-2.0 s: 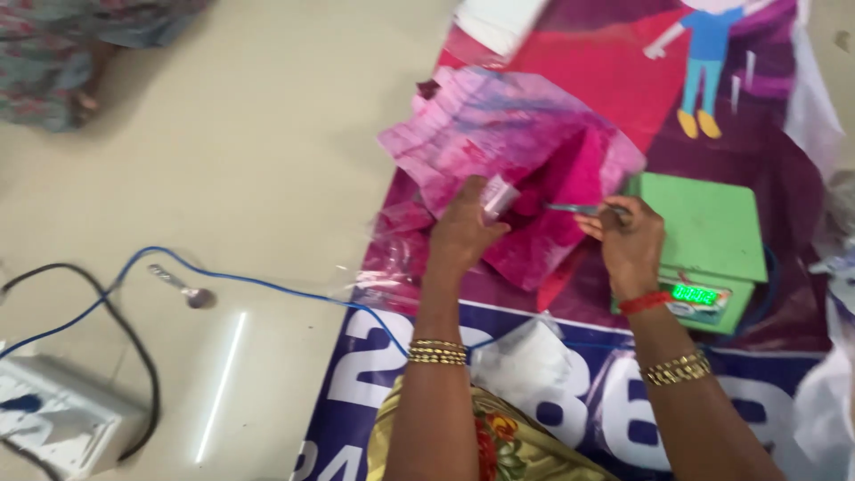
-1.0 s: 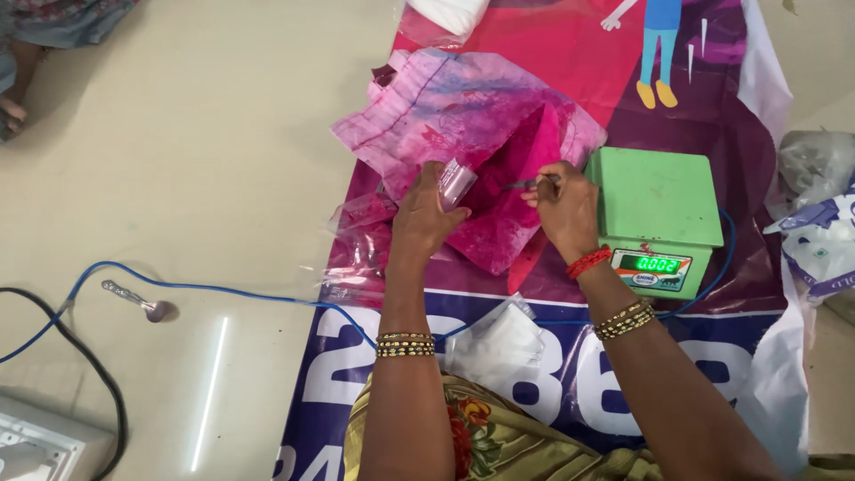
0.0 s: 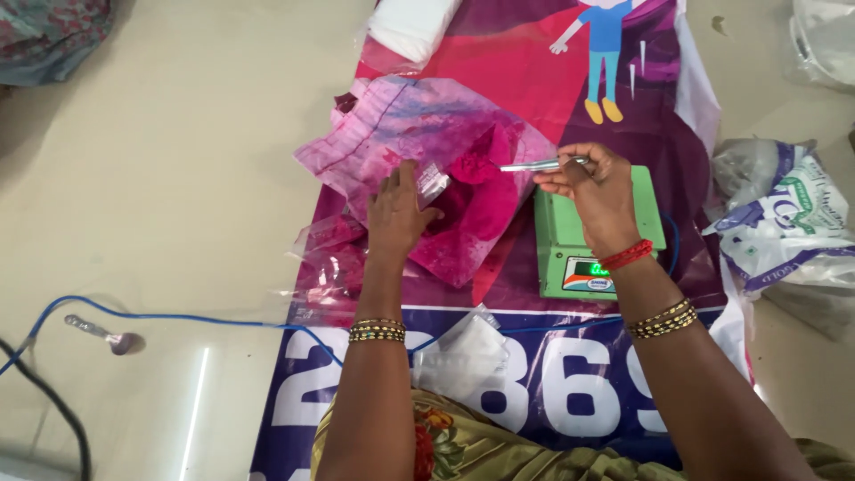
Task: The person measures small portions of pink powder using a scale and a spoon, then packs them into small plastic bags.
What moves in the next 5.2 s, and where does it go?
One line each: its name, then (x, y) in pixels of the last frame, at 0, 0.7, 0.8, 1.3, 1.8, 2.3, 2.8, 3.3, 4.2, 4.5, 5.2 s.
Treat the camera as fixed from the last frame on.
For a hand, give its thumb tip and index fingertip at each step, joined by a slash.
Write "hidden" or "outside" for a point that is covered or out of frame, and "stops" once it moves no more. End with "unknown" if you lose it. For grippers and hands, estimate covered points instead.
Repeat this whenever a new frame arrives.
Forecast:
steel spoon: (521, 167) (509, 164) (510, 166) (495, 167) (445, 161) (492, 152) (465, 164) (483, 178) hidden hidden hidden
small clear plastic pouch: (429, 186) (436, 190) (435, 190) (444, 190) (433, 185) (423, 187) (422, 189) (410, 192) (417, 185) (417, 183) (408, 178)
left hand: (439, 215)/(413, 167) (451, 222)/(417, 171) (451, 222)/(417, 170) (453, 220)/(424, 172) (453, 205)/(418, 165) (446, 207)/(410, 168) (447, 216)/(407, 169) (432, 207)/(401, 167) (446, 209)/(405, 163) (453, 211)/(409, 162) (442, 195)/(414, 163)
right hand: (566, 157)/(559, 153) (551, 151)/(544, 150) (550, 153)/(543, 153) (526, 149)/(519, 145) (468, 159)/(454, 147) (521, 134)/(514, 127) (497, 147)/(487, 142) (510, 158)/(503, 155) (432, 172)/(426, 167) (427, 165)/(426, 161) (412, 183)/(400, 161)

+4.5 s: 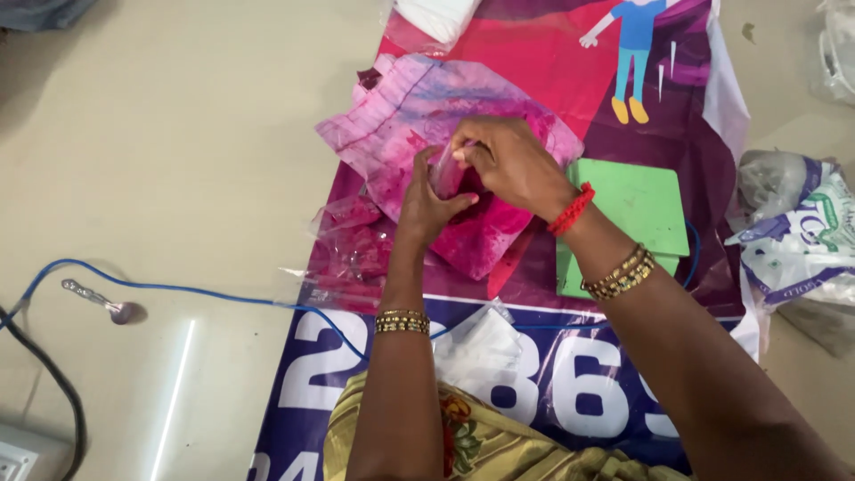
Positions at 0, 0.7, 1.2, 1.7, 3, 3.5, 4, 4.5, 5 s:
steel spoon: hidden hidden hidden (494, 184) (497, 186) (509, 186) (541, 170) (565, 131) (551, 138)
small clear plastic pouch: (446, 171) (440, 165) (444, 169) (418, 163) (427, 165) (425, 163) (431, 165) (444, 165) (448, 168)
left hand: (478, 203)/(435, 147) (470, 185)/(443, 149) (481, 187)/(462, 150) (458, 177)/(433, 160) (459, 182)/(429, 159) (454, 180)/(424, 158) (454, 186)/(419, 163) (461, 194)/(420, 162) (466, 195)/(425, 161)
right hand: (464, 153)/(462, 147) (451, 170)/(440, 145) (446, 165)/(448, 160) (510, 175)/(522, 157) (517, 175)/(513, 171) (537, 176)/(537, 174) (582, 158)/(582, 158) (614, 119)/(612, 117) (600, 123)/(597, 122)

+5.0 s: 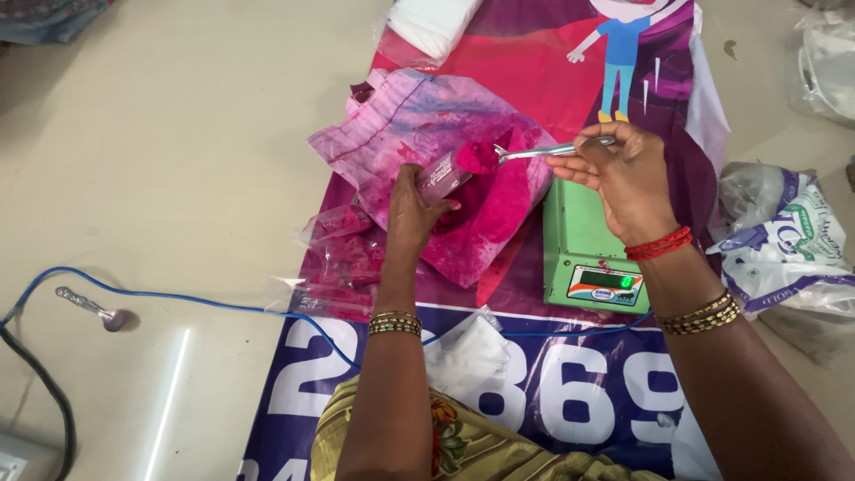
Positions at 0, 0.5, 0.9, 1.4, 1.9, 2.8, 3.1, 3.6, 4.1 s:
steel spoon: (537, 151) (530, 156) (489, 146) (559, 114) (505, 190) (487, 202) stops
small clear plastic pouch: (441, 178) (450, 178) (453, 167) (431, 167) (446, 173) (518, 212) (562, 268) (659, 235) (644, 200)
left hand: (458, 204)/(419, 170) (459, 207)/(426, 172) (470, 200)/(431, 166) (467, 185)/(428, 155) (478, 193)/(449, 163) (533, 253)/(538, 204) (577, 306)/(584, 258) (535, 270)/(517, 231) (478, 241)/(469, 224)
right hand: (583, 138)/(581, 136) (569, 138)/(568, 133) (511, 136)/(510, 128) (601, 108)/(604, 107) (533, 180)/(529, 174) (540, 203)/(543, 178) (596, 248)/(598, 237) (703, 215)/(693, 216) (672, 209)/(675, 208)

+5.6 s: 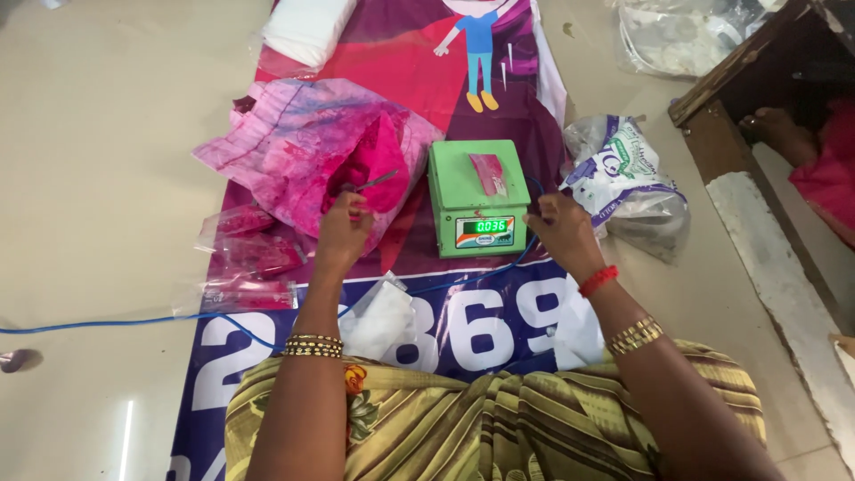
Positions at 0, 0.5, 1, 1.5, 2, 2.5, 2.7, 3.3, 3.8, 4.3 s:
steel spoon: (371, 182) (371, 182) (371, 182) (371, 182) (371, 182) (356, 178) (348, 165) (362, 178) (377, 180) (387, 179)
left hand: (371, 216)/(362, 201) (347, 211)/(328, 182) (377, 233)/(370, 214) (375, 226)/(366, 212) (347, 208)/(328, 192) (312, 207)/(299, 198) (313, 205)/(300, 197) (318, 202)/(307, 196) stops
right hand: (528, 218)/(544, 200) (481, 299)/(478, 287) (277, 410)/(257, 362) (283, 433)/(247, 384) (369, 195)/(359, 173) (360, 173)/(361, 161) (358, 154)/(357, 143) (379, 164)/(380, 153) (401, 169)/(403, 162) (412, 173)/(415, 167)

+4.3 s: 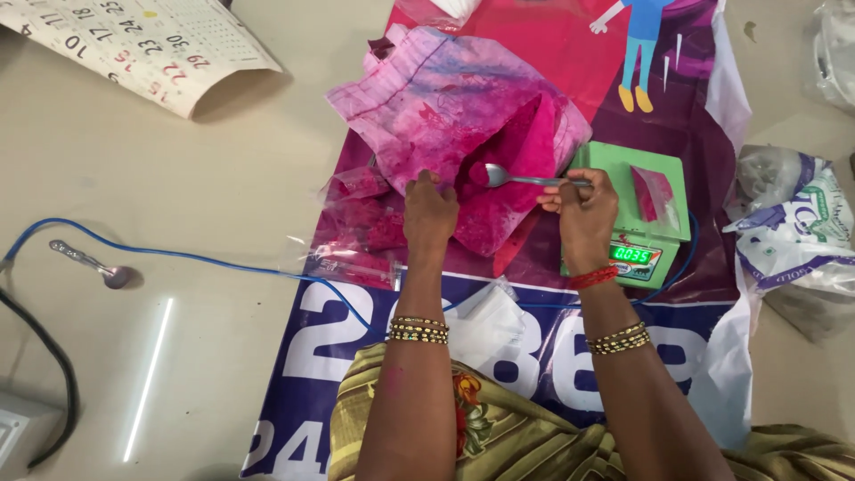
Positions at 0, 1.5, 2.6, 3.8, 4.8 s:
steel spoon: (529, 179) (765, 360) (796, 335) (817, 342) (854, 302)
small clear plastic pouch: (652, 195) (652, 195) (667, 207) hidden (685, 238)
left hand: (448, 188)/(433, 177) (647, 272)/(648, 263) (667, 238)/(683, 228) (669, 279)/(685, 260) (699, 219)/(719, 201)
right hand: (564, 180)/(566, 173) (826, 399)/(819, 384) (851, 371)/(844, 360) outside outside

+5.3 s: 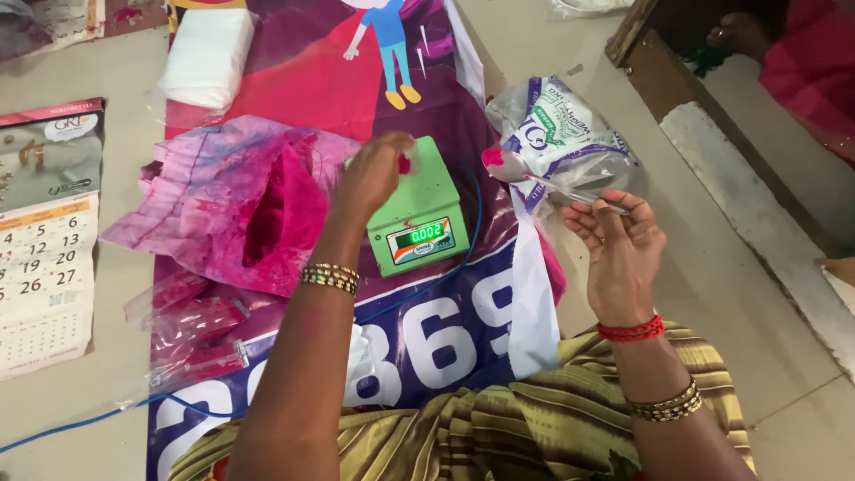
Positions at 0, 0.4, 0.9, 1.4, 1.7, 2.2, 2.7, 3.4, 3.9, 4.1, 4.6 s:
steel spoon: (553, 186) (554, 189) (557, 192) (555, 196) (553, 197) (547, 198) (539, 203) (323, 237) (256, 226) (260, 217) (269, 218)
small clear plastic pouch: (405, 163) (395, 179) stops
left hand: (388, 157)/(409, 140) (406, 209)/(427, 193) (390, 237)/(382, 217) (297, 281)/(278, 251) (305, 271)/(306, 279) (314, 284)/(297, 261) (303, 285)/(294, 264) (264, 278)/(253, 268) (257, 274)/(248, 264) stops
right hand: (603, 201)/(603, 194) (604, 203)/(606, 196) (604, 207)/(605, 198) (602, 212)/(604, 205) (598, 213)/(602, 206) (593, 213)/(597, 208) (586, 217)/(590, 209) (355, 238)/(356, 226) (273, 230)/(271, 218) (274, 220)/(270, 209) (277, 210)/(275, 198)

